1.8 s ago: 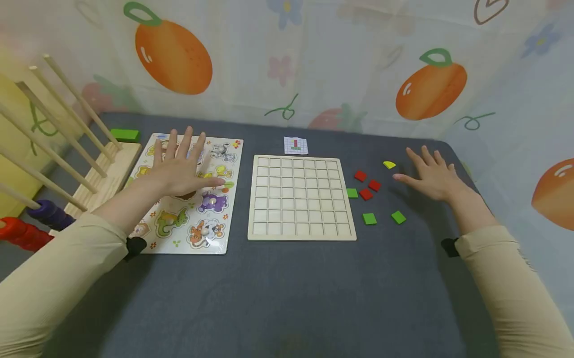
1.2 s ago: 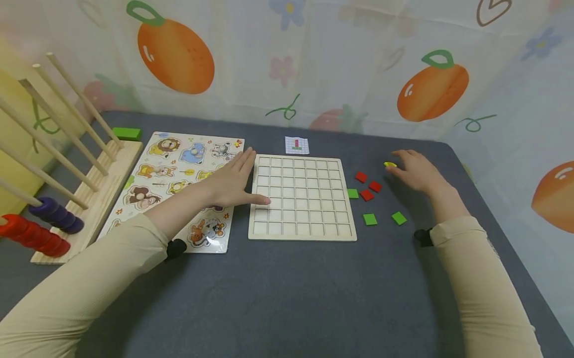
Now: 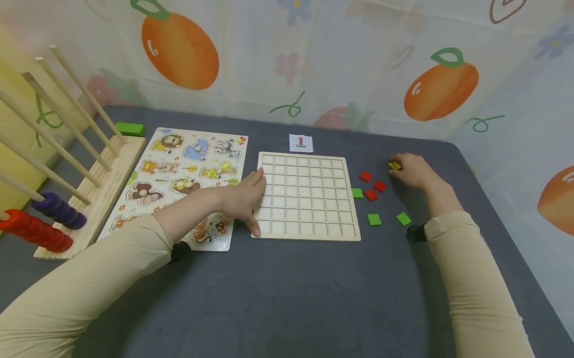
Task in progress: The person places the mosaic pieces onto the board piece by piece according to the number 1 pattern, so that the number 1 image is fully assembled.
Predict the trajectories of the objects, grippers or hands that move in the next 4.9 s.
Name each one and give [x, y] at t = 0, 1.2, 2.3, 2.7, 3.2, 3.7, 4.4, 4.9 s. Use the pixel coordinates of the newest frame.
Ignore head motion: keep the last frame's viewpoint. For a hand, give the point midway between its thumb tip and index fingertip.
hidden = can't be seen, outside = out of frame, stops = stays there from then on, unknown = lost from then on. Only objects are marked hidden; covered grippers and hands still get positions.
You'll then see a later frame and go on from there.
yellow quarter-circle mosaic tile: [395, 165] [395, 167] [374, 154] [346, 145] [319, 152] [302, 154] [293, 167] [292, 169]
right hand: [384, 166] [386, 168] [366, 154] [339, 146] [310, 153] [297, 155] [288, 165] [287, 168]

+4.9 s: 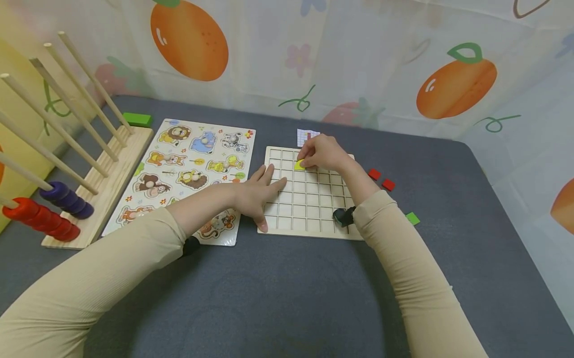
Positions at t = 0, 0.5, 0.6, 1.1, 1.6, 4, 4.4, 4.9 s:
right hand: [294, 164] [295, 165] [295, 165] [295, 165] [306, 158] [365, 171] stops

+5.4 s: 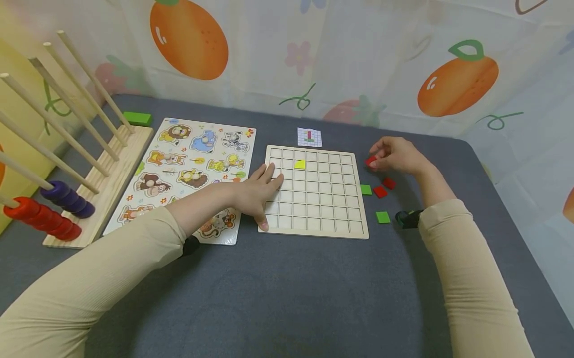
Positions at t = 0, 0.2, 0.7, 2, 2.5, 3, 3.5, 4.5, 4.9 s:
red square mosaic tile: [370, 161] [366, 159] [349, 158] [314, 162] stops
right hand: [363, 160] [359, 159] [342, 155] [308, 158] [308, 162] [307, 163] [307, 164] [310, 160] [331, 156]

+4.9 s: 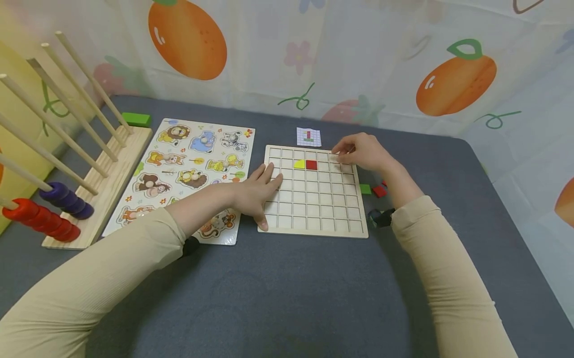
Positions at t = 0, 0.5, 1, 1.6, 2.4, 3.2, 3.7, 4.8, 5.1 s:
red square mosaic tile: [384, 183] [384, 183] [384, 183] [389, 182] [386, 180] [378, 171] [363, 169] [332, 162] [325, 164]
right hand: [330, 156] [359, 161] [374, 171] [381, 181] [379, 181] [369, 172] [357, 172] [326, 161] [318, 162]

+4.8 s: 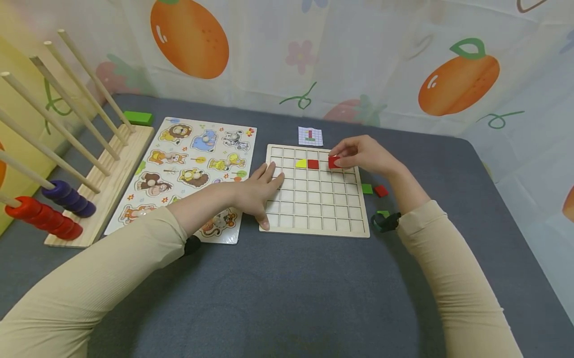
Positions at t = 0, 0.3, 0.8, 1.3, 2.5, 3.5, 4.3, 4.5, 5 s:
red square mosaic tile: [334, 161] [326, 163] [314, 171] stops
right hand: [328, 161] [320, 162] [309, 169] [309, 173] [309, 172] [353, 168] [373, 186] stops

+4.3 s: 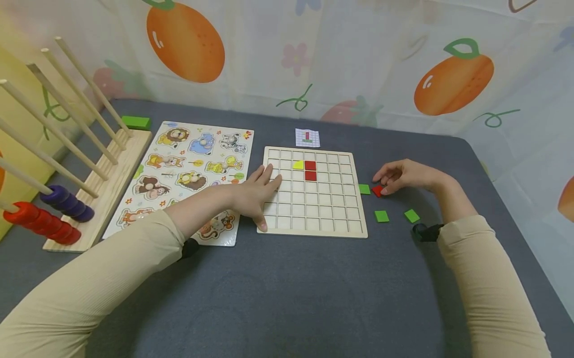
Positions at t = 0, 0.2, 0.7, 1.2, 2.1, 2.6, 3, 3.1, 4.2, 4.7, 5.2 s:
red square mosaic tile: [378, 191] [379, 191] [378, 190] [379, 189] [368, 176] [347, 174] [330, 177] [329, 177] [311, 183] stops
right hand: [371, 187] [371, 189] [372, 191] [373, 192] [361, 175] [342, 173] [326, 173] [324, 173] [307, 182] stops

